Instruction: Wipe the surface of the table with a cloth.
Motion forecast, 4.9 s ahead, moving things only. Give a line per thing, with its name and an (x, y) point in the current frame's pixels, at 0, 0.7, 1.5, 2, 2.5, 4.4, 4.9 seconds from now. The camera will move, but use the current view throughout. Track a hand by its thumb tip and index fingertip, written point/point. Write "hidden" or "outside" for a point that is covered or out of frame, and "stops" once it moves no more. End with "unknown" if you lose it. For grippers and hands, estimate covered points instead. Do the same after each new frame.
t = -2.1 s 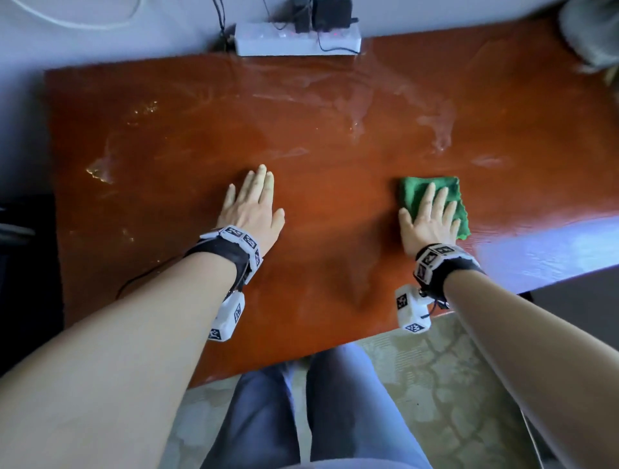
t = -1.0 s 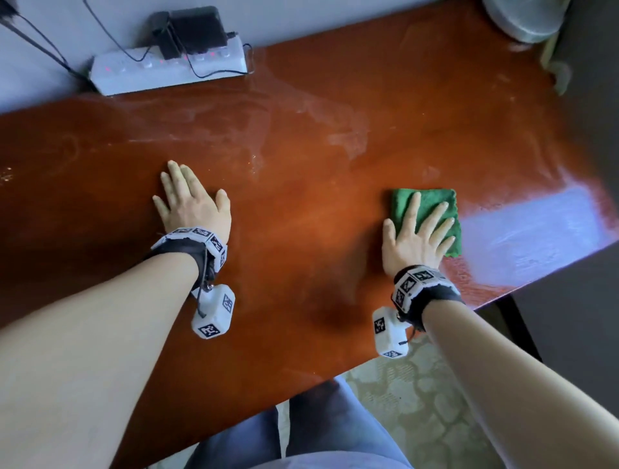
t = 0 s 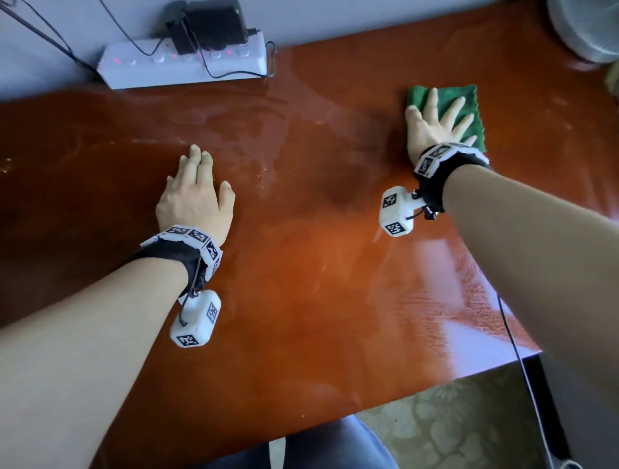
green cloth: (446, 118) (326, 54) (326, 46) (319, 46) (317, 57) hidden hidden
left hand: (222, 184)/(205, 156) (219, 169)/(206, 141) (269, 111)/(269, 65) (252, 97)/(252, 38) (249, 109)/(252, 47) unknown
right hand: (411, 112)/(431, 96) (295, 81)/(295, 40) (305, 71)/(288, 35) (286, 65)/(276, 38) (285, 97)/(271, 61) unknown

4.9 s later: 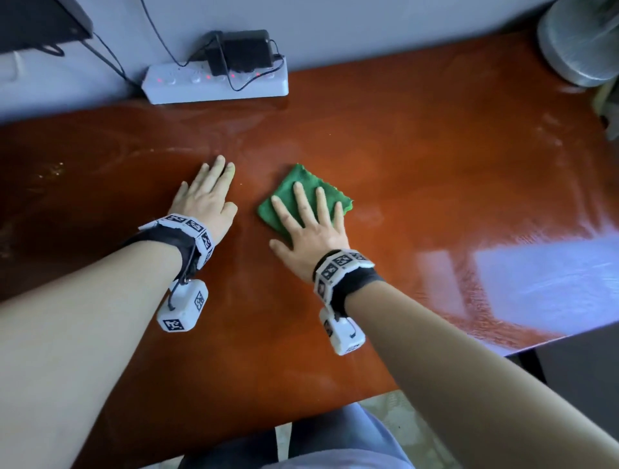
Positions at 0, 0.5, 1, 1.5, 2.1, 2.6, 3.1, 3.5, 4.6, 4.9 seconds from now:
green cloth: hidden (314, 227) (373, 187) (300, 134) (239, 127) (248, 126) (233, 128) (280, 145) (234, 219) (283, 201)

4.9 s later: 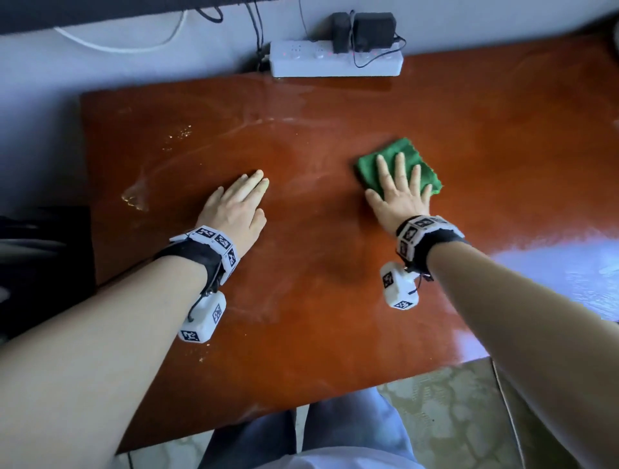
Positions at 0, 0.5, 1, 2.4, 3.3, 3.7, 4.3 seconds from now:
green cloth: (399, 171) (280, 172) (410, 139) (414, 162) (347, 157) (336, 112) (305, 104)
left hand: (257, 207)/(264, 178) (232, 208)/(243, 181) (231, 210)/(243, 176) (239, 214)/(243, 175) (223, 201)/(226, 171) (225, 184)/(229, 158) (223, 186)/(228, 160)
right hand: (368, 192)/(380, 159) (256, 208)/(253, 168) (389, 148)/(391, 130) (371, 177)/(396, 148) (311, 172)/(333, 142) (298, 130)/(318, 98) (271, 129)/(284, 90)

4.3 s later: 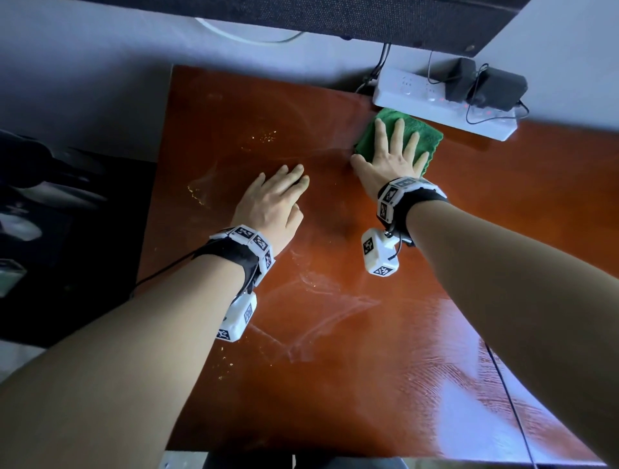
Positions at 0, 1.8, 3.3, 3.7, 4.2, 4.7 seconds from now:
green cloth: (399, 143) (219, 86) (264, 162) (275, 244) (295, 350) (297, 381)
left hand: (291, 204)/(303, 178) (248, 223)/(253, 207) (286, 205)/(298, 159) (294, 295)/(310, 244) (320, 401)/(331, 344) (266, 400)/(273, 354)
right hand: (355, 159)/(379, 121) (191, 122)/(187, 82) (332, 169)/(318, 124) (345, 237)/(337, 186) (351, 328)/(343, 275) (310, 416)/(301, 364)

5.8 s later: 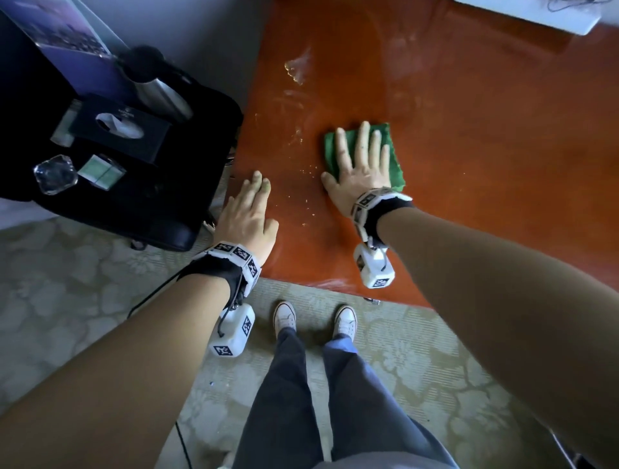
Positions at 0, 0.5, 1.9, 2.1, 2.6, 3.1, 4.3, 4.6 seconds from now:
green cloth: (364, 160) (306, 177) (414, 269) (447, 238) (470, 230) (503, 193) (319, 258) (303, 252)
left hand: (265, 219)/(265, 178) (251, 226)/(256, 187) (308, 246)/(322, 218) (329, 222)/(343, 198) (356, 211)/(364, 179) (361, 207)/(364, 179) (242, 253)/(256, 218) (292, 274)/(302, 234)
right hand: (324, 172)/(342, 129) (277, 199)/(275, 156) (423, 269)/(413, 256) (462, 242)/(453, 220) (426, 246)/(450, 218) (491, 200)/(485, 179) (270, 282)/(300, 239) (310, 270)/(332, 222)

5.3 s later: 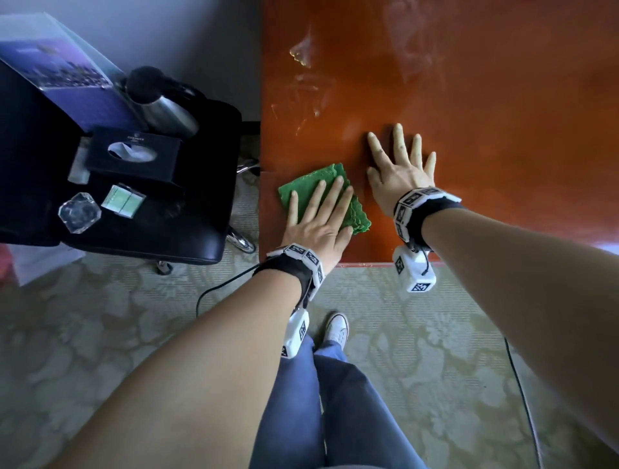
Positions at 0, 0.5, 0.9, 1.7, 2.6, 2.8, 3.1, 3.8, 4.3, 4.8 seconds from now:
green cloth: (324, 200) (317, 126) (317, 78) (315, 10) outside (424, 5) (429, 52) (449, 15) (429, 54) (344, 26)
left hand: (349, 227)/(347, 189) (337, 150)/(340, 113) (340, 102)/(339, 64) (338, 21)/outside outside (436, 20)/outside (444, 71)/(452, 35) (463, 34)/outside (446, 70)/(448, 33) (364, 36)/(354, 2)
right hand: (371, 168)/(371, 135) (366, 104)/(364, 70) (367, 72)/(362, 33) (363, 47)/(357, 4) (487, 35)/outside (492, 36)/outside (494, 41)/(487, 8) (498, 56)/(500, 17) (486, 53)/(495, 16) (387, 28)/outside

